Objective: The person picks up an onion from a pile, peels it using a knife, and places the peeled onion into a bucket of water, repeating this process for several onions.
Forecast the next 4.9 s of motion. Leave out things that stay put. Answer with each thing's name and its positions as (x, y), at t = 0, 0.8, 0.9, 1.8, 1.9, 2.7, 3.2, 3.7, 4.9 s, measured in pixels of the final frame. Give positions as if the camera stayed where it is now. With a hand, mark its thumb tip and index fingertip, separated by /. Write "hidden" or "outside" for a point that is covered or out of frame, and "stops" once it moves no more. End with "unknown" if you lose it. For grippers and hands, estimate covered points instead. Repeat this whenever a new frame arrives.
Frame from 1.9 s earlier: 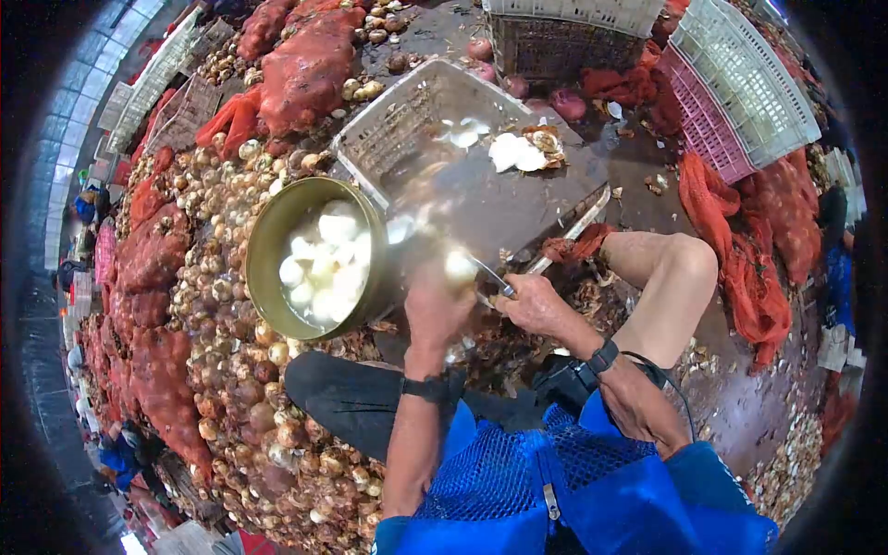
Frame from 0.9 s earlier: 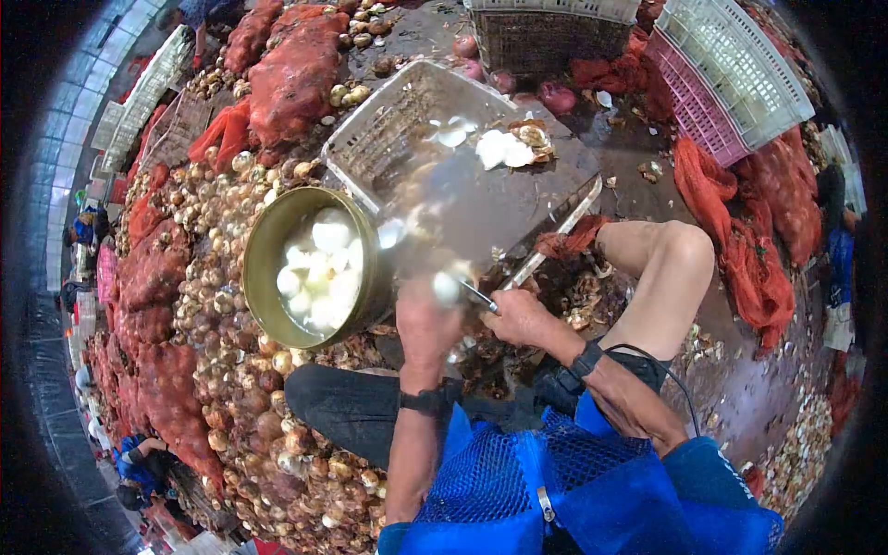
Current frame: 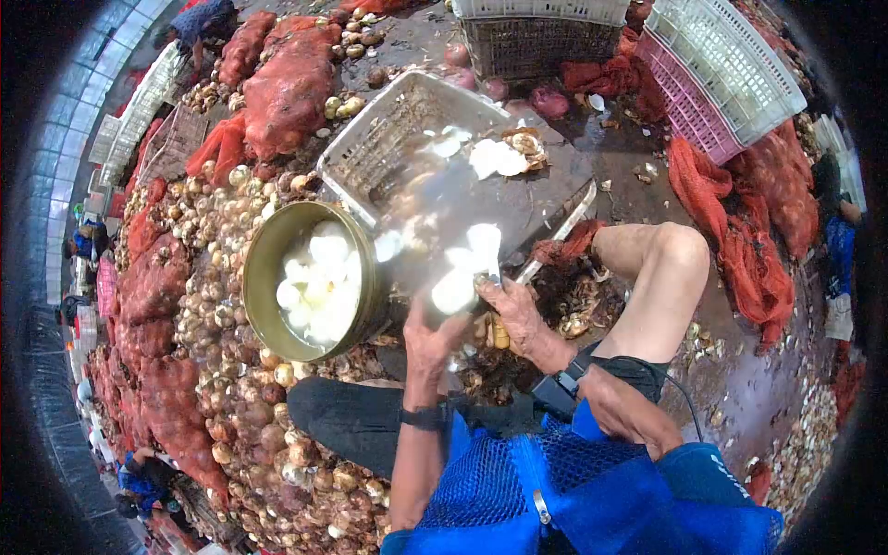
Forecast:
small knife: (493, 275) (489, 250) (482, 217) hidden hidden (419, 258) (420, 261) (421, 262) (416, 279)
small pale onion: (451, 293) (444, 316) (449, 320) (382, 318) (350, 307) hidden hidden hidden hidden
brown onion with loose skin: hidden hidden hidden hidden hidden hidden hidden (432, 455) (322, 432)
left hand: (467, 311)/(449, 276) (443, 319)/(428, 276) (451, 323)/(436, 281) (395, 320)/(368, 295) (372, 304)/(335, 290) (320, 459)/(316, 460) (414, 471)/(411, 478) (395, 470)/(400, 463) (288, 485)/(251, 448)
right hand: (481, 279)/(469, 285) (479, 269)/(487, 264) (470, 239)/(481, 240) (423, 216)/(417, 198) (429, 186)/(434, 173) (425, 283)/(426, 264) (431, 284)/(429, 265) (432, 285)/(427, 261) (418, 299)/(426, 280)

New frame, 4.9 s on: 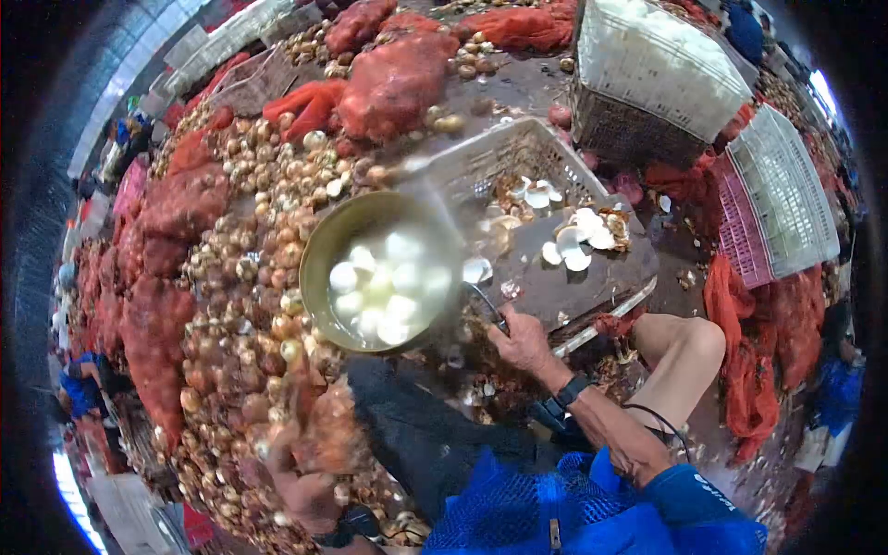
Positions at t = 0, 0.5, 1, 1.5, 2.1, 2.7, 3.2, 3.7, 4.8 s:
small knife: (493, 309) (498, 306) (503, 297) (512, 286) (507, 293) (507, 291) (510, 289) (513, 287) (501, 295)
brown onion with loose skin: (327, 423) (535, 180) stops
large yellow-white onion: hidden hidden hidden hidden hidden hidden hidden (360, 484) (370, 458)
left hand: (324, 477)/(282, 424) (392, 265)/(378, 229) (354, 487)/(345, 491) (308, 485)/(295, 495) (328, 468)/(316, 471) (344, 464)/(332, 459) (331, 488)/(320, 495) (363, 487)/(352, 485) (379, 480)/(374, 464)
right hand: (489, 328)/(500, 314) (494, 327)/(503, 314) (498, 315)/(505, 292) (513, 311)/(518, 282) (506, 316)/(515, 290) (505, 317)/(515, 291) (509, 315)/(518, 287) (515, 308)/(517, 279) (499, 322)/(505, 302)

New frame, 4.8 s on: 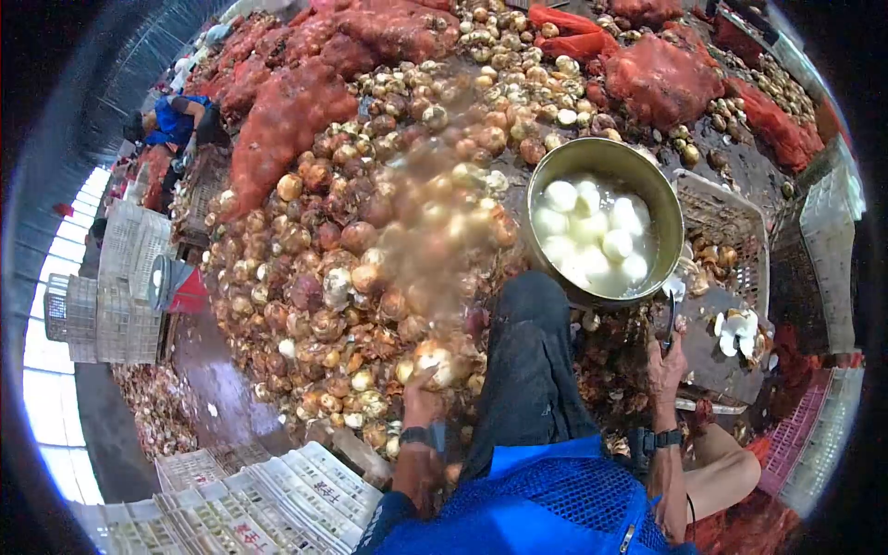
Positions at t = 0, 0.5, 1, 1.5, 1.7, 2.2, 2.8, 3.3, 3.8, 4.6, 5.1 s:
small knife: (670, 322) (683, 365) (664, 385) (674, 390) (677, 389) (682, 388) (681, 370) hidden hidden (707, 373) (703, 371)
large yellow-white onion: (440, 362) (632, 329) (683, 367) (688, 357) (688, 357) (690, 351) (697, 344) (686, 321) (687, 317) (680, 352) (689, 358)
left hand: (428, 387)/(439, 370) (637, 359)/(621, 285) (688, 390)/(686, 331) (686, 376)/(691, 332) (686, 374)/(692, 330) (694, 369)/(691, 334) (701, 366)/(698, 317) (700, 337)/(684, 299) (696, 332)/(689, 302) (678, 374)/(685, 327) (685, 371)/(689, 334)
right hand: (653, 340)/(667, 329) (668, 382)/(672, 367) (653, 394)/(653, 395) (662, 403)/(667, 405) (667, 401)/(669, 405) (672, 403)/(673, 408) (674, 395)/(675, 393) (675, 376)/(680, 374) (678, 364)/(680, 366) (706, 363)/(706, 360) (693, 379)/(673, 378)

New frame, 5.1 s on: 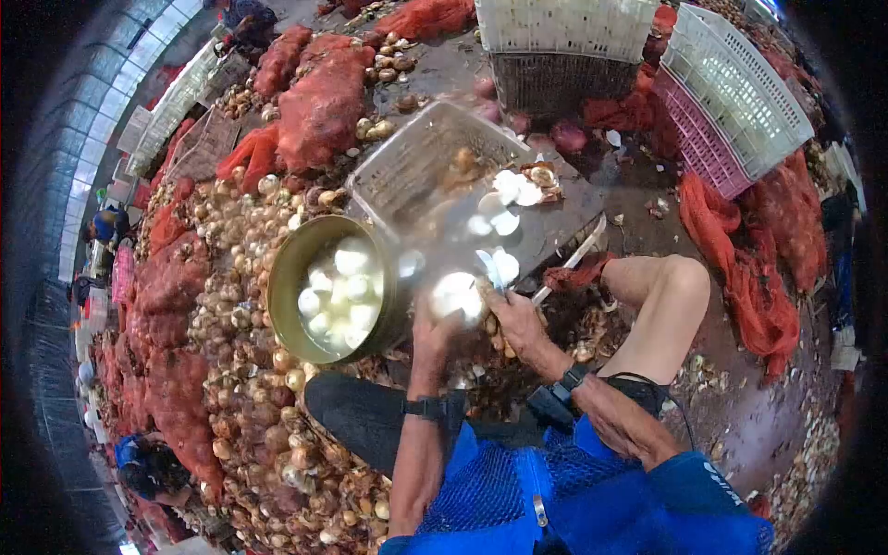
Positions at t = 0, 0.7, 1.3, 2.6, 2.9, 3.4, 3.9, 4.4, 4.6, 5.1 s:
small knife: (495, 277) (466, 332) (460, 330) (466, 331) (465, 337) (485, 310) (479, 325) stops
large yellow-white onion: (457, 297) (424, 320) (424, 319) (427, 328) (427, 325) (429, 327) (450, 320) (465, 324) (464, 325) (445, 313)
left hand: (458, 312)/(441, 282) (428, 329)/(409, 308) (436, 324)/(409, 304) (431, 331)/(407, 301) (439, 333)/(407, 311) (440, 344)/(411, 311) (466, 333)/(432, 302) (468, 345)/(447, 317) (472, 343)/(449, 317) (468, 327)/(431, 299)
right hand: (486, 298)/(483, 311) (458, 345)/(460, 316) (463, 343)/(474, 336) (484, 351)/(488, 344) (482, 353)/(490, 349) (495, 329)/(505, 327) (482, 340)/(496, 331) (491, 345)/(501, 340) (500, 348)/(508, 344) (488, 348)/(496, 342)

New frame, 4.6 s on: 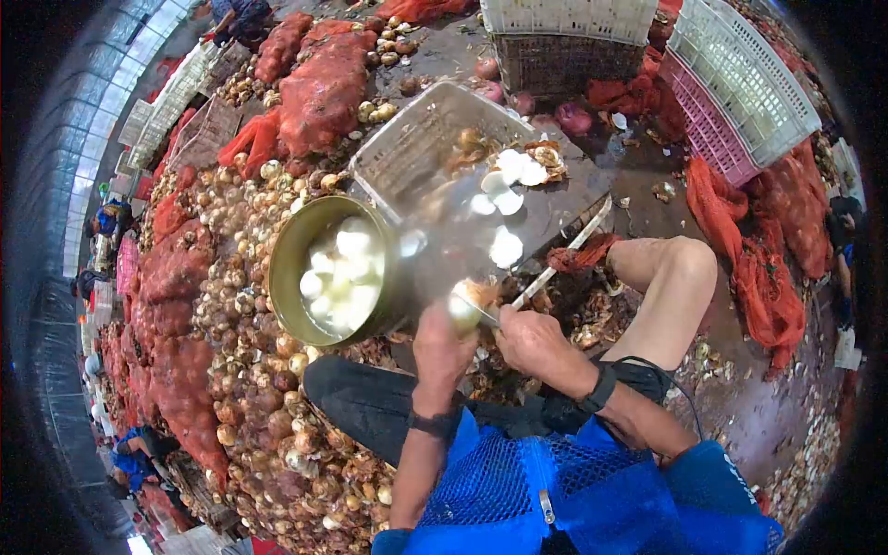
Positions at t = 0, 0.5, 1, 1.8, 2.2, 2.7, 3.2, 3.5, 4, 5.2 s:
small knife: (480, 311) (480, 307) (489, 304) (485, 309) (491, 311) (494, 302) (514, 289) (494, 308) (488, 312) (493, 302)
large yellow-white onion: (466, 305) (447, 293) (461, 292) (451, 299) (454, 297) (455, 297) (434, 310) (442, 309) (451, 301) (432, 309)
left hand: (474, 324)/(451, 297) (470, 308)/(432, 278) (478, 311)/(441, 277) (466, 305)/(437, 292) (464, 302)/(438, 294) (465, 302)/(441, 295) (448, 315)/(415, 299) (459, 319)/(426, 299) (468, 311)/(438, 289) (444, 315)/(416, 300)
right hand: (503, 329)/(511, 325) (491, 329)/(499, 323) (501, 314)/(511, 311) (494, 330)/(507, 319) (494, 331)/(500, 320) (499, 322)/(514, 318) (509, 310)/(525, 312) (493, 327)/(509, 326) (494, 336)/(507, 331) (492, 320)/(493, 320)

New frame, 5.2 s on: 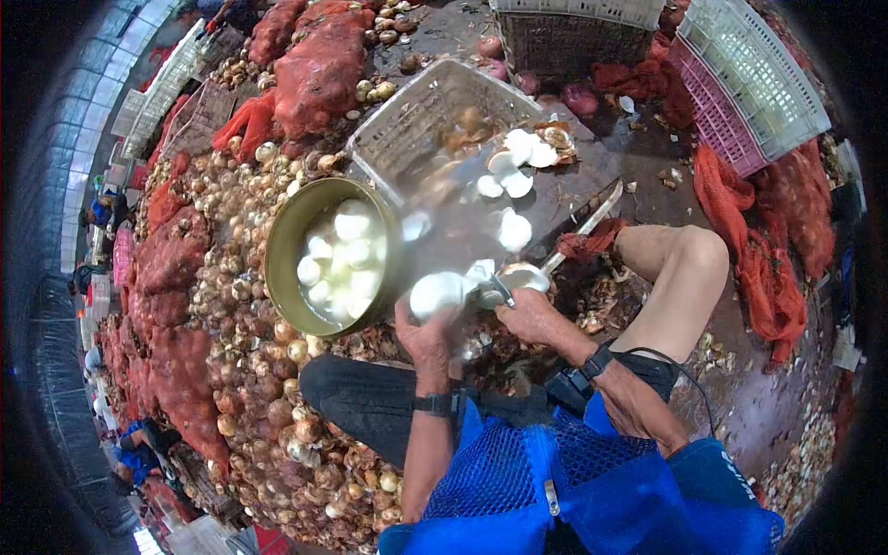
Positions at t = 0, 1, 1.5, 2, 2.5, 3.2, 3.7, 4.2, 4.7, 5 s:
small knife: (501, 289) (492, 297) (491, 298) (485, 276) (485, 242) (436, 120) (437, 238) (444, 250) stops
large yellow-white onion: (437, 297) (452, 293) (439, 294) (402, 289) (406, 287) (416, 287) hidden hidden hidden hidden
orange-skinned onion: hidden hidden hidden hidden hidden hidden (379, 433) (379, 433) (384, 424) (363, 444)
left hand: (450, 304)/(420, 287) (474, 303)/(440, 281) (453, 305)/(422, 284) (391, 305)/(397, 276) (406, 300)/(388, 282) (425, 299)/(404, 277) (326, 325)/(294, 302) (377, 453)/(369, 458) (406, 409)/(384, 418) (377, 434)/(377, 429)
right hand: (499, 308)/(500, 307) (497, 322)/(507, 319) (488, 319)/(494, 322) (477, 299)/(486, 302) (484, 255)/(500, 257) (435, 138)/(450, 135) (439, 259)/(445, 255) (450, 275)/(456, 261) (454, 271)/(453, 246) (452, 273)/(451, 247)

